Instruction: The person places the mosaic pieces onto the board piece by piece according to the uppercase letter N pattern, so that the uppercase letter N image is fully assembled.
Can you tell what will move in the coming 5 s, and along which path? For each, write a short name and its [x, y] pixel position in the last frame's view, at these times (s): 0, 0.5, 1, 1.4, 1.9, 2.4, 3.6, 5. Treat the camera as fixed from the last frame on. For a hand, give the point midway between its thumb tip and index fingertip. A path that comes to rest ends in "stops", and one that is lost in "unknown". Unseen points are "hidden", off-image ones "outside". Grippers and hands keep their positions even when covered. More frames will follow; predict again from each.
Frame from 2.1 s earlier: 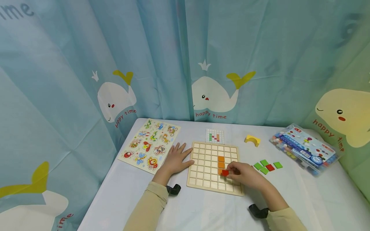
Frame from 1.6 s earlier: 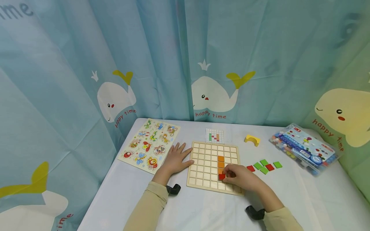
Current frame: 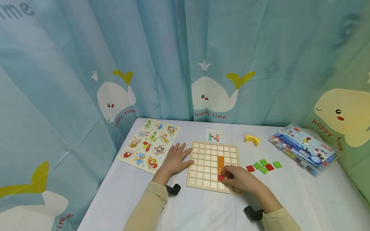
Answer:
red square mosaic tile: [269, 167] [269, 167] [269, 167] [269, 167] [269, 167] [269, 167] [270, 169] [254, 163]
right hand: [230, 179] [230, 178] [241, 173] [258, 167] [282, 165] [282, 168] [278, 169] [260, 165]

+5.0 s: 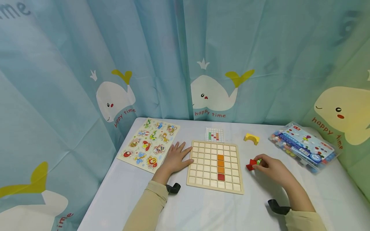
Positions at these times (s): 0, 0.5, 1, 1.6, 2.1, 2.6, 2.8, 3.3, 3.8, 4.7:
red square mosaic tile: [253, 162] [239, 162] [224, 164] [216, 167] [215, 168] stops
right hand: [260, 164] [246, 164] [233, 166] [223, 169] [221, 171] [221, 171] [220, 171] [220, 171] [220, 171] [252, 161]

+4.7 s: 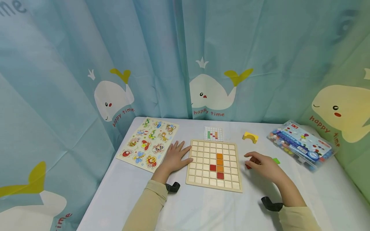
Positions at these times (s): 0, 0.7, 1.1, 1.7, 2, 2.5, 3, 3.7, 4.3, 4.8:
red square mosaic tile: [248, 166] [248, 166] [248, 166] [248, 166] [249, 166] [250, 167] [249, 165] [237, 159] [221, 157] [212, 157]
right hand: [251, 160] [258, 165] [257, 165] [258, 165] [257, 165] [257, 167] [256, 166] [245, 161] [230, 158] [220, 158]

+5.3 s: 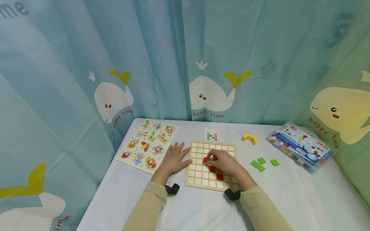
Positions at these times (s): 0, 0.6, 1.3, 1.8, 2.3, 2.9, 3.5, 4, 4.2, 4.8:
right hand: [214, 161] [213, 163] [213, 162] [213, 162] [221, 160] [250, 156] [269, 161] [271, 165] [271, 166] [269, 169]

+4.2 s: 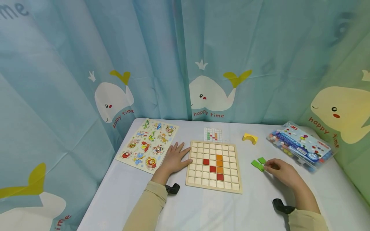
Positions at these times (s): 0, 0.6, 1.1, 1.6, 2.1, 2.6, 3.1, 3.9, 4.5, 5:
green square mosaic tile: [261, 167] [262, 168] [262, 167] [262, 167] [257, 163] [244, 158] [230, 153] [212, 151] [204, 152] [200, 154]
right hand: [271, 166] [269, 169] [270, 169] [270, 168] [265, 165] [253, 159] [239, 154] [222, 153] [213, 154] [209, 155]

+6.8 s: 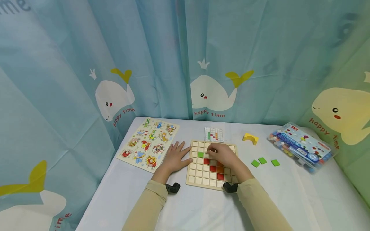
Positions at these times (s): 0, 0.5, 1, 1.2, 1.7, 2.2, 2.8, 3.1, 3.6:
right hand: [214, 153] [229, 153] [249, 154] [256, 155] [263, 160] [263, 163] stops

